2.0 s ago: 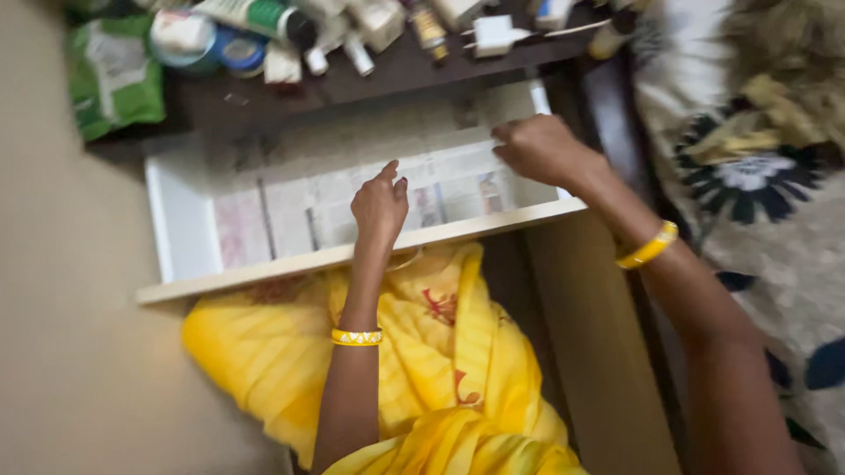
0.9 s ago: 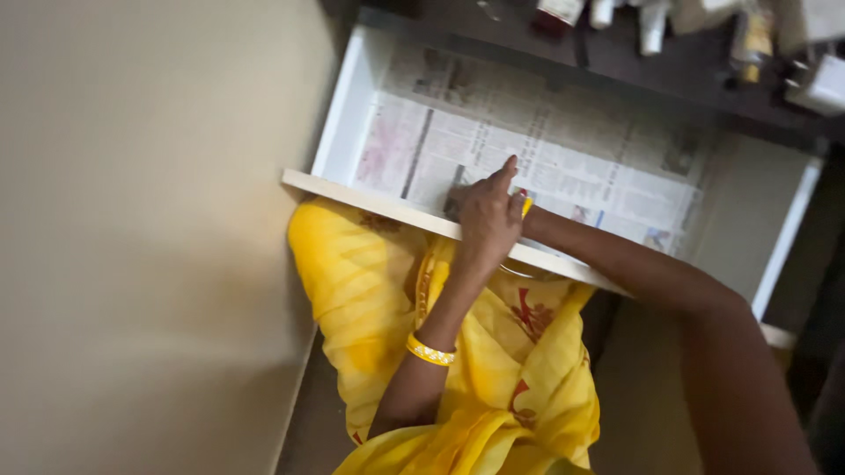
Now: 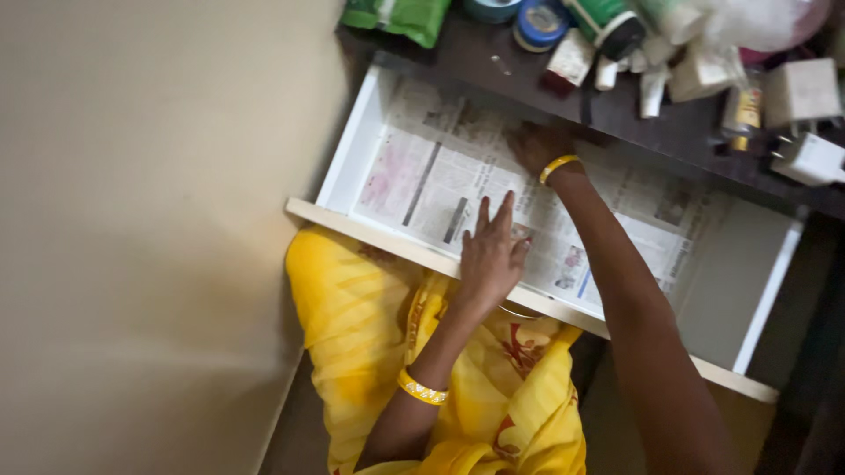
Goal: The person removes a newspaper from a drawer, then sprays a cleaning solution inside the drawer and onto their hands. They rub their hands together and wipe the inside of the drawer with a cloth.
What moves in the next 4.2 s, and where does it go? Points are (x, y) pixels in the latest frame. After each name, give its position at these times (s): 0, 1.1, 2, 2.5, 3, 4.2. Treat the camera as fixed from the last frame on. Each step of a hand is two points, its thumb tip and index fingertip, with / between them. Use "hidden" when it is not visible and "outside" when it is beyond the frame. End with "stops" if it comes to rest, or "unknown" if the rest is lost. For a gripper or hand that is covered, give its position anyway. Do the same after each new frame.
newspaper sheet: (522, 191) (541, 188) (592, 303) (494, 393) (515, 429) outside
left hand: (530, 241)/(510, 188) (530, 249)/(508, 196) (479, 323)/(480, 331) (382, 471)/(370, 464) (454, 471)/(480, 448) outside
right hand: (509, 139)/(513, 128) (532, 218)/(526, 208) (590, 394)/(574, 374) outside outside outside

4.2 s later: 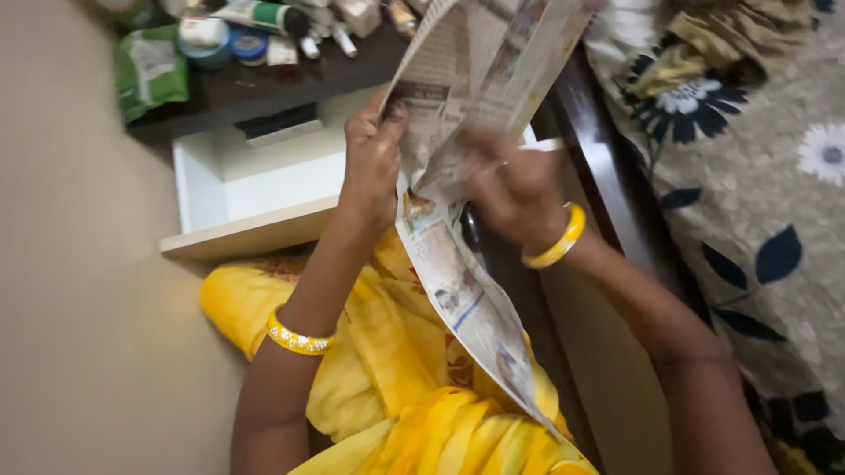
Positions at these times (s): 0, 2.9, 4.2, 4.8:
newspaper sheet: (456, 172) outside (641, 91) hidden
left hand: (410, 107)/(425, 81) (721, 202)/(746, 140) (338, 181)/(322, 159) (293, 208)/(287, 214)
right hand: (475, 160)/(465, 133) outside (460, 175)/(463, 161) (285, 153)/(287, 122)

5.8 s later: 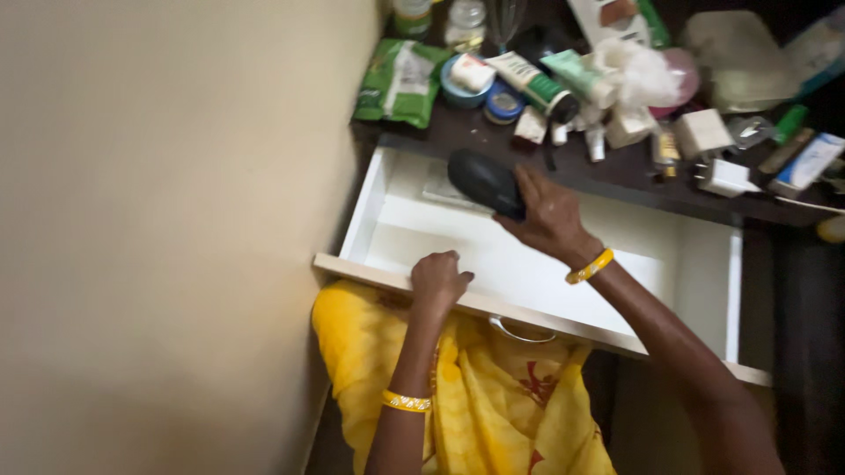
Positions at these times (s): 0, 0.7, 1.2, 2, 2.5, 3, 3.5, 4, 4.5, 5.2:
black glasses case: (488, 183) (524, 98) (549, 40) stops
small clear plastic box: (449, 190) (449, 190) (453, 188) outside (565, 5) outside outside hidden hidden hidden
spray bottle of blue cleaner: (819, 53) (819, 53) (819, 53) (819, 53) (819, 53) (819, 53) outside outside (561, 250) (549, 281)
left hand: (472, 276)/(455, 267) (471, 267)/(454, 258) (471, 269)/(455, 258) (471, 270)/(455, 257) (469, 266)/(455, 249) (512, 275)/(500, 246) (529, 279)/(513, 256) (521, 264)/(508, 241) (522, 260)/(523, 237) (544, 296)/(536, 261)
right hand: (498, 216)/(516, 164) (515, 65)/(541, 25) (463, 214)/(465, 175) (556, 8)/outside (563, 19)/(590, 20) outside outside outside (558, 257)/(572, 237) (527, 285)/(527, 254)

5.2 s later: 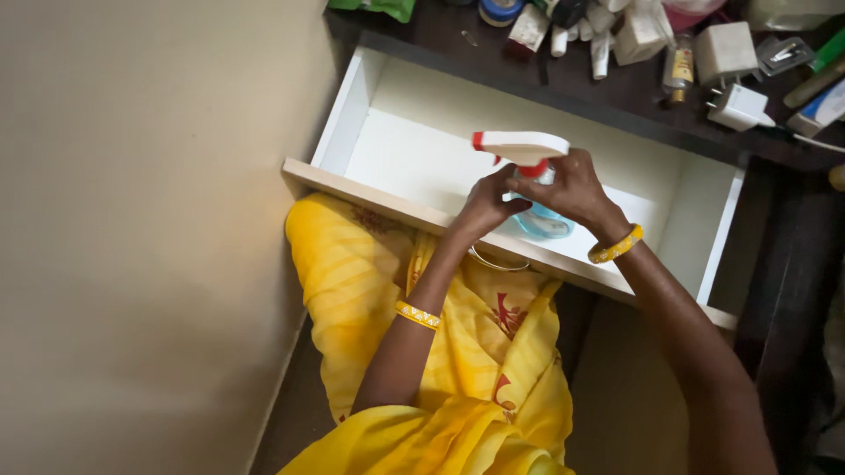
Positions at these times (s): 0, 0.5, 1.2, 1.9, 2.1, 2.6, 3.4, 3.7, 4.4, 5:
spray bottle of blue cleaner: (537, 191) (549, 204) (555, 224) (556, 222) (541, 214) (502, 185) (512, 187) (514, 179) (530, 190) (528, 199)
left hand: (530, 206)/(526, 170) (543, 218)/(534, 185) (554, 234)/(520, 231) (554, 235)/(523, 236) (507, 221)/(481, 223) (427, 203)/(423, 218) (424, 200)/(422, 215) (421, 199)/(421, 211) (473, 152)/(481, 124) (468, 148)/(480, 142)
right hand: (510, 188)/(514, 155) (521, 199)/(499, 163) (522, 206)/(499, 167) (508, 201)/(506, 184) (490, 196)/(488, 182) (453, 191)/(454, 173) (454, 197)/(447, 181) (461, 192)/(460, 171) (505, 182)/(483, 165) (488, 186)/(474, 166)

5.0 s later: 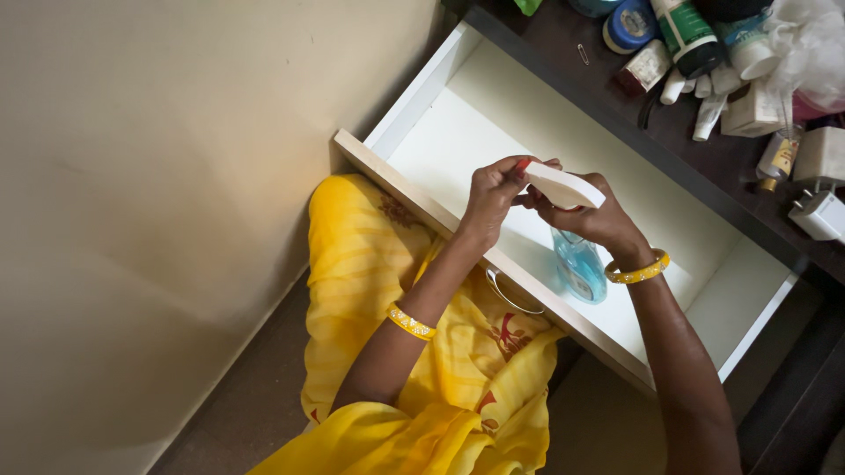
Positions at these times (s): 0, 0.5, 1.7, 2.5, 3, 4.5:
spray bottle of blue cleaner: (572, 237) (551, 235) (547, 235) (598, 222) (613, 226) (602, 232)
white drawer: (565, 218) (565, 218) (565, 218) (565, 218) (565, 218) (541, 228)
left hand: (527, 165)/(541, 163) (471, 168)/(457, 132) (427, 191)/(412, 134) (521, 225)/(508, 156) (568, 257)/(556, 200) (527, 200)/(508, 205)
right hand: (538, 213)/(530, 187) (510, 214)/(502, 188) (503, 201)/(507, 188) (595, 204)/(580, 165) (617, 204)/(612, 167) (593, 214)/(608, 182)

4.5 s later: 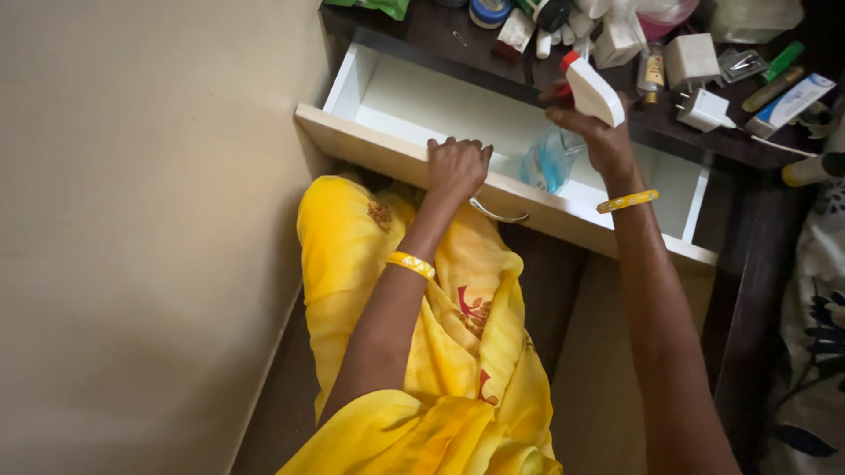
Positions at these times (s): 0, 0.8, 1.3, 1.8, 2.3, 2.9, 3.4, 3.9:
spray bottle of blue cleaner: (565, 132) (555, 118) (559, 115) (549, 131) (550, 145) (532, 148) (512, 143) (522, 152)
white drawer: (512, 158) (521, 139) (538, 121) (550, 104) (553, 129) stops
left hand: (491, 146)/(475, 160) (497, 133)/(483, 144) (505, 149)/(488, 158) (507, 171)/(490, 173) (499, 205)/(480, 205) (459, 160)/(428, 126) (462, 159)/(434, 130) (463, 163)/(439, 135)
right hand: (553, 118)/(555, 88) (534, 111)/(528, 92) (530, 105)/(524, 71) (519, 117)/(511, 92) (522, 119)/(516, 91) (488, 103)/(491, 95) (459, 95)/(463, 95) (477, 104)/(472, 96)

